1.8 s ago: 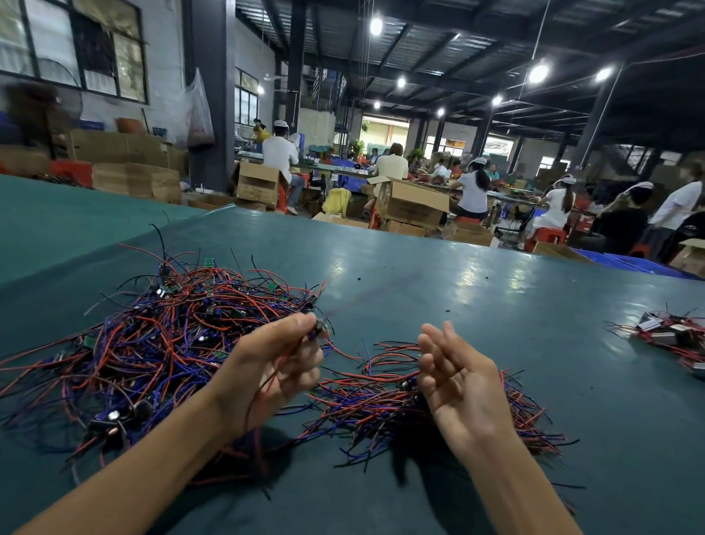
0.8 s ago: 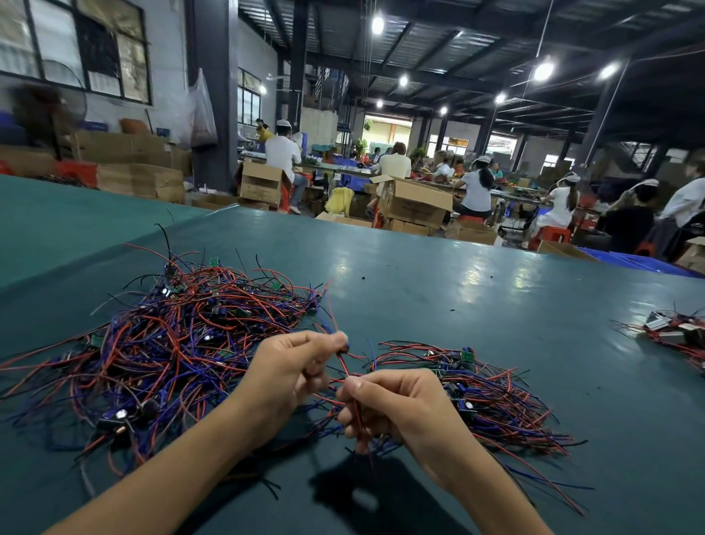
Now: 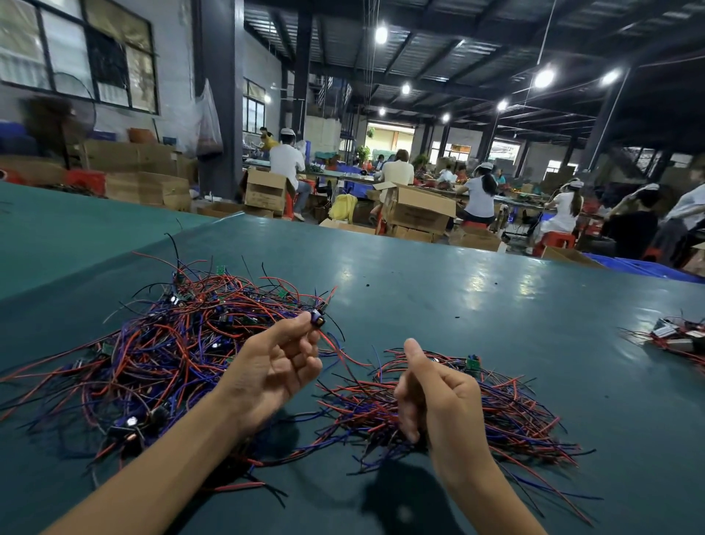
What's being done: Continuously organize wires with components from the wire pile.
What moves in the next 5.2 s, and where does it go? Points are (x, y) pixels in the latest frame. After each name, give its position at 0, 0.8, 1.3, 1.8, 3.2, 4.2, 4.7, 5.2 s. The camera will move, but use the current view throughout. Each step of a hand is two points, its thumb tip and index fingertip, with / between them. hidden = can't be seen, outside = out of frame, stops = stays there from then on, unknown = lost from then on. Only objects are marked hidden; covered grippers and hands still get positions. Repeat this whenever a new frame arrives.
small circuit board with red, blue and black wires: (316, 320) (316, 335) (284, 326) (377, 371) hidden hidden hidden hidden
left hand: (312, 318)/(314, 330) (310, 336)/(321, 343) (290, 335)/(298, 328) (363, 360)/(379, 361) (239, 352)/(229, 352) (236, 356)/(223, 337) (224, 355)/(233, 356) (280, 313)/(274, 321)
right hand: (404, 346)/(399, 405) (423, 344)/(416, 388) (403, 353)/(397, 395) (391, 355)/(372, 346) (427, 353)/(426, 340) (360, 418)/(344, 414) stops

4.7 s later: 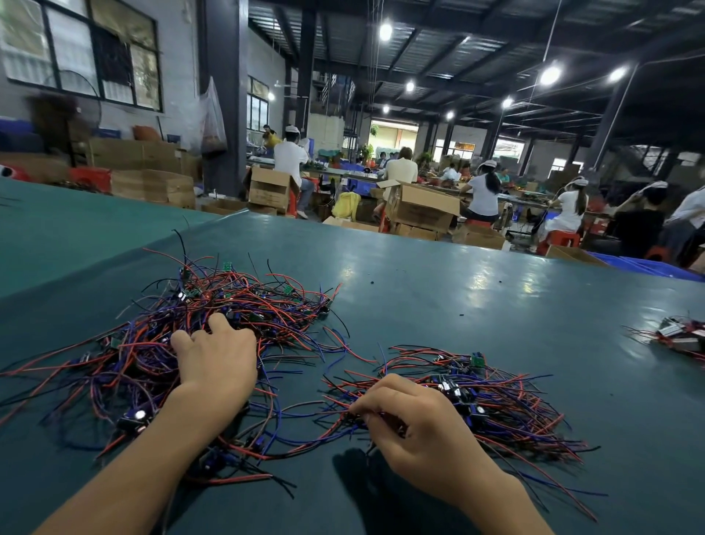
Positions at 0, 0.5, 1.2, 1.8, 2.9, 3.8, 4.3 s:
small circuit board with red, blue and black wires: hidden hidden (349, 360) (325, 333) (363, 372) (347, 352) (330, 317)
left hand: (232, 350)/(241, 350) (288, 308)/(281, 316) (349, 362)/(356, 350) (326, 348)/(329, 321) (358, 359)/(373, 338) (358, 353)/(354, 365) (333, 312)/(337, 324)
right hand: (368, 410)/(351, 407) (366, 410)/(350, 404) (393, 356)/(377, 353) (425, 341)/(405, 342) (395, 353)/(377, 349) (429, 337)/(415, 340) (458, 323)/(433, 323)

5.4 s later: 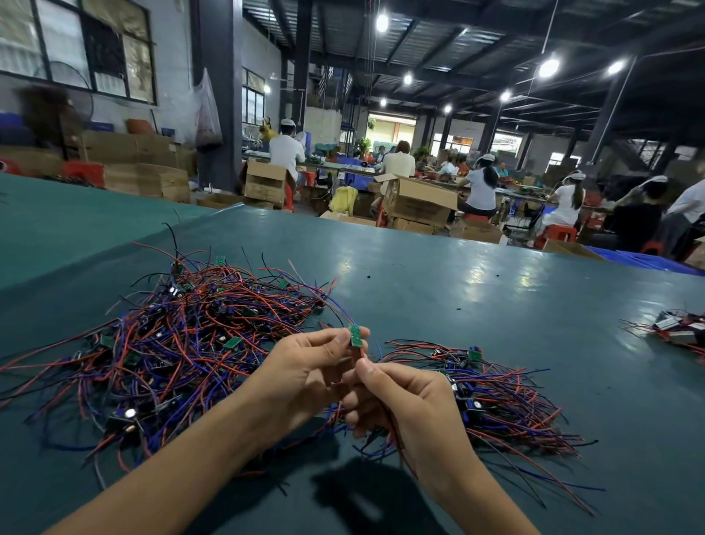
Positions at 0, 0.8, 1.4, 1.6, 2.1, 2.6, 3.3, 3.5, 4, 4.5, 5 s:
small circuit board with red, blue and black wires: (356, 335) (323, 309) (337, 322) (361, 340) (387, 344) (422, 331) hidden hidden hidden hidden hidden
small circuit board with red, blue and black wires: hidden hidden hidden hidden hidden hidden (296, 364) (296, 364) (296, 364) (288, 291) (377, 354)
left hand: (353, 338)/(373, 339) (320, 310)/(346, 309) (337, 320)/(341, 319) (359, 344)/(352, 332) (365, 363)/(365, 333) (356, 355)/(354, 343) (273, 332)/(260, 317) (263, 340)/(252, 340) (296, 362)/(306, 335) (281, 303)/(287, 282) (369, 360)/(380, 360)
right hand: (360, 366)/(341, 384) (444, 329)/(399, 399) (404, 340)/(372, 377) (380, 351)/(367, 343) (410, 337)/(389, 330) (443, 324)/(429, 326) (544, 355)/(581, 353) (493, 337)/(504, 318) (387, 368)/(381, 358) (392, 370)/(386, 362) (386, 352)/(381, 345)

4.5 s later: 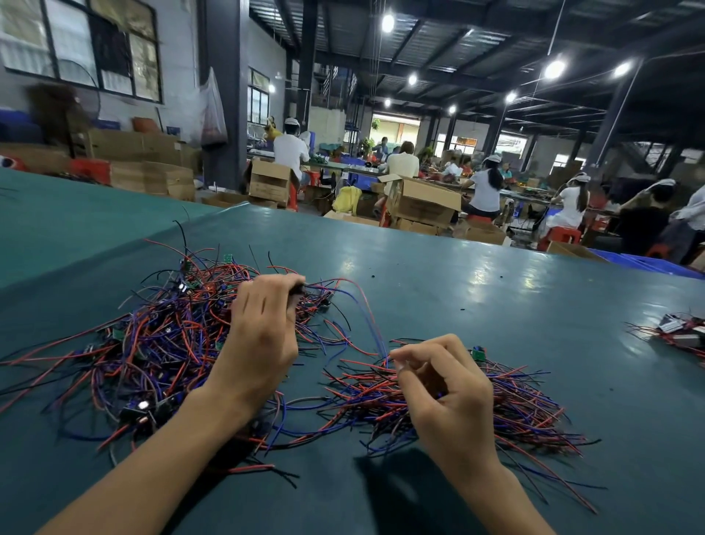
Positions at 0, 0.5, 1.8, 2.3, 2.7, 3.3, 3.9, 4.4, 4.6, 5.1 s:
small circuit board with red, blue and black wires: (297, 289) (385, 352) (336, 332) (370, 328) (378, 344) (306, 312) (339, 313) (355, 334) (367, 337) (375, 349)
left hand: (291, 301)/(297, 280) (377, 358)/(388, 358) (334, 334)/(339, 344) (364, 324)/(376, 329) (375, 342)/(382, 344) (306, 305)/(306, 311) (338, 308)/(348, 325) (355, 336)/(357, 334) (381, 350)/(360, 336) (369, 358)/(369, 333)
right hand: (399, 368)/(393, 360) (394, 350)/(389, 343) (475, 315)/(458, 308) (377, 349)/(358, 356) (368, 370)/(354, 369) (345, 399)/(342, 414) (404, 341)/(387, 375) (394, 342)/(379, 363) (393, 354)/(380, 335) (395, 349)/(383, 346)

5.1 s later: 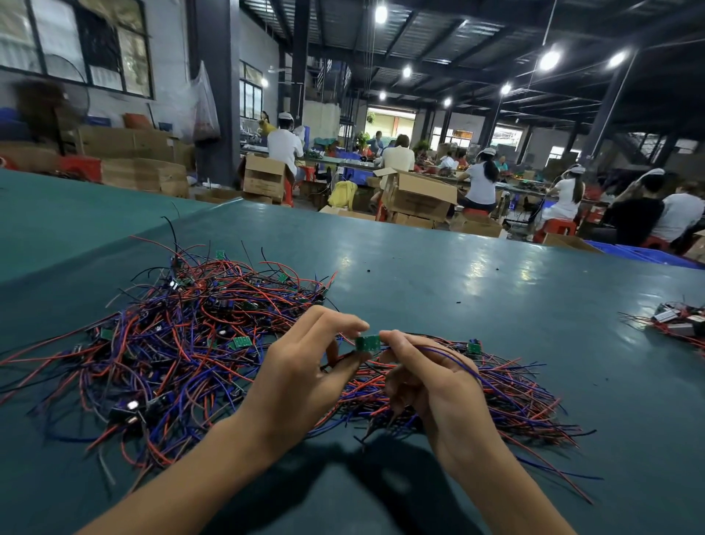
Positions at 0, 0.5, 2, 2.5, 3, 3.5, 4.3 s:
small circuit board with red, blue and black wires: (368, 344) (429, 352) hidden hidden hidden hidden hidden
small circuit board with red, blue and black wires: hidden hidden hidden hidden hidden (386, 383) (371, 340)
left hand: (362, 353)/(361, 328) (371, 359)/(375, 355) (259, 332)/(270, 314) (285, 310)/(294, 285) (370, 359)/(377, 313) (391, 384)/(404, 346) (372, 352)/(380, 317)
right hand: (387, 343)/(376, 341) (516, 308)/(492, 316) (456, 331)/(456, 310) (447, 336)/(438, 319) (352, 393)/(333, 360) (364, 388)/(352, 399) (399, 341)/(378, 333)

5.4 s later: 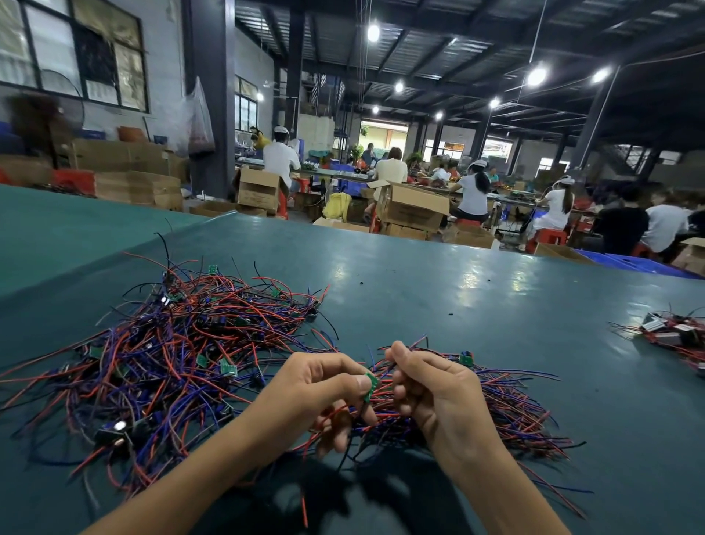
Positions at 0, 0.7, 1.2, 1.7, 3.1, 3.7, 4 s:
small circuit board with red, blue and black wires: (369, 384) (377, 401) (340, 347) (355, 353) (316, 323) (325, 336) (328, 336)
left hand: (368, 383)/(373, 390) (375, 404)/(372, 407) (344, 352)/(359, 345) (353, 345)/(369, 354) (310, 323)/(336, 311) (338, 355)/(329, 327) (338, 347)/(322, 328)
right hand: (393, 355)/(379, 362) (430, 339)/(426, 353) (467, 321)/(460, 312) (368, 359)/(337, 369) (390, 371)/(372, 437) (386, 361)/(369, 410) (361, 366)/(348, 389)

